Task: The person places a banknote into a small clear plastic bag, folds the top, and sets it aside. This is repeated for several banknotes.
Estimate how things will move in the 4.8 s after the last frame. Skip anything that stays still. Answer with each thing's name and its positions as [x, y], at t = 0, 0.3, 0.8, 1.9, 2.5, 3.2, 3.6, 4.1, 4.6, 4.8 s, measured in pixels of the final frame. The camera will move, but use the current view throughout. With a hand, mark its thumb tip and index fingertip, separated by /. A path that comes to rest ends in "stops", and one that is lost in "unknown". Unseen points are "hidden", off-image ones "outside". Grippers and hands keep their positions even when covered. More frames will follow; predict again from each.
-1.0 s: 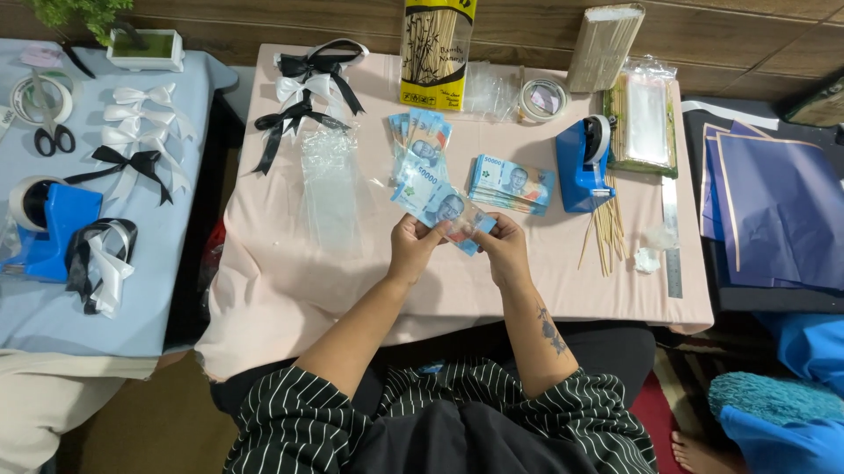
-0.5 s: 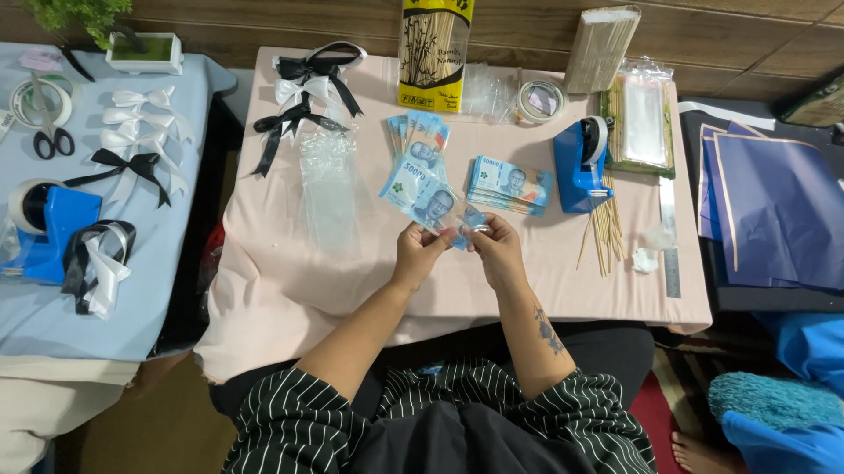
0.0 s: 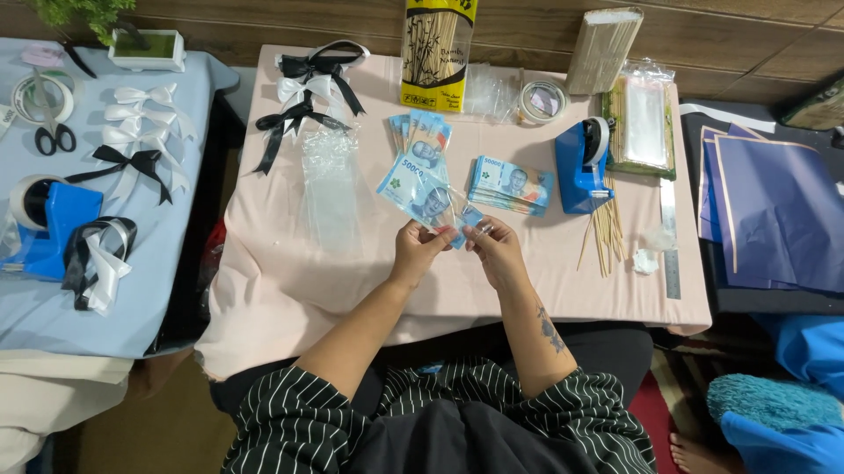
blue banknote in clear plastic sleeve: [429, 203] [438, 208] [461, 225] [456, 244] [456, 242] [456, 243] [442, 250] [433, 251] stops
left hand: [457, 230]/[446, 223] [458, 225]/[443, 215] [422, 219]/[418, 208] [410, 238]/[422, 242] [429, 255]/[428, 248] [430, 254]/[426, 248] [442, 249]/[438, 243] [453, 258]/[453, 234] stops
right hand: [464, 229]/[472, 229] [472, 229]/[484, 233] [501, 238]/[511, 235] [499, 249]/[491, 247] [478, 245]/[489, 214] [462, 260]/[481, 234] [446, 268]/[469, 238] [470, 262]/[488, 235] [453, 270]/[477, 232] [449, 272]/[471, 234]

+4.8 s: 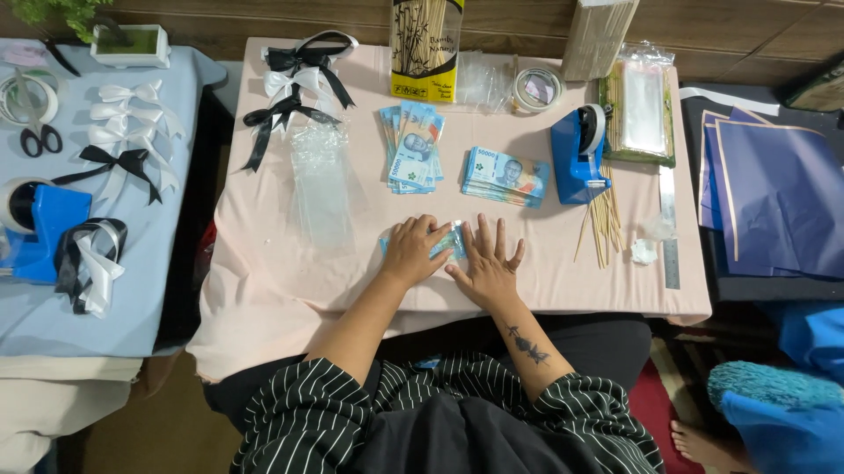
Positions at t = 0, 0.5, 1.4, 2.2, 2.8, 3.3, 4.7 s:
blue banknote in clear plastic sleeve: [427, 244] [427, 245] [426, 241] [433, 246] [445, 244] [458, 239] [414, 140]
left hand: [448, 252]/[450, 228] [449, 251]/[457, 216] [448, 250]/[455, 227] [439, 278]/[446, 226] [412, 247]/[421, 242] [404, 240]/[406, 219] [406, 163]/[408, 153]
right hand: [443, 266]/[466, 226] [438, 272]/[460, 226] [449, 313]/[456, 259] [454, 282]/[457, 259] [470, 257]/[471, 253] [492, 246]/[487, 237] [492, 237]/[495, 224]

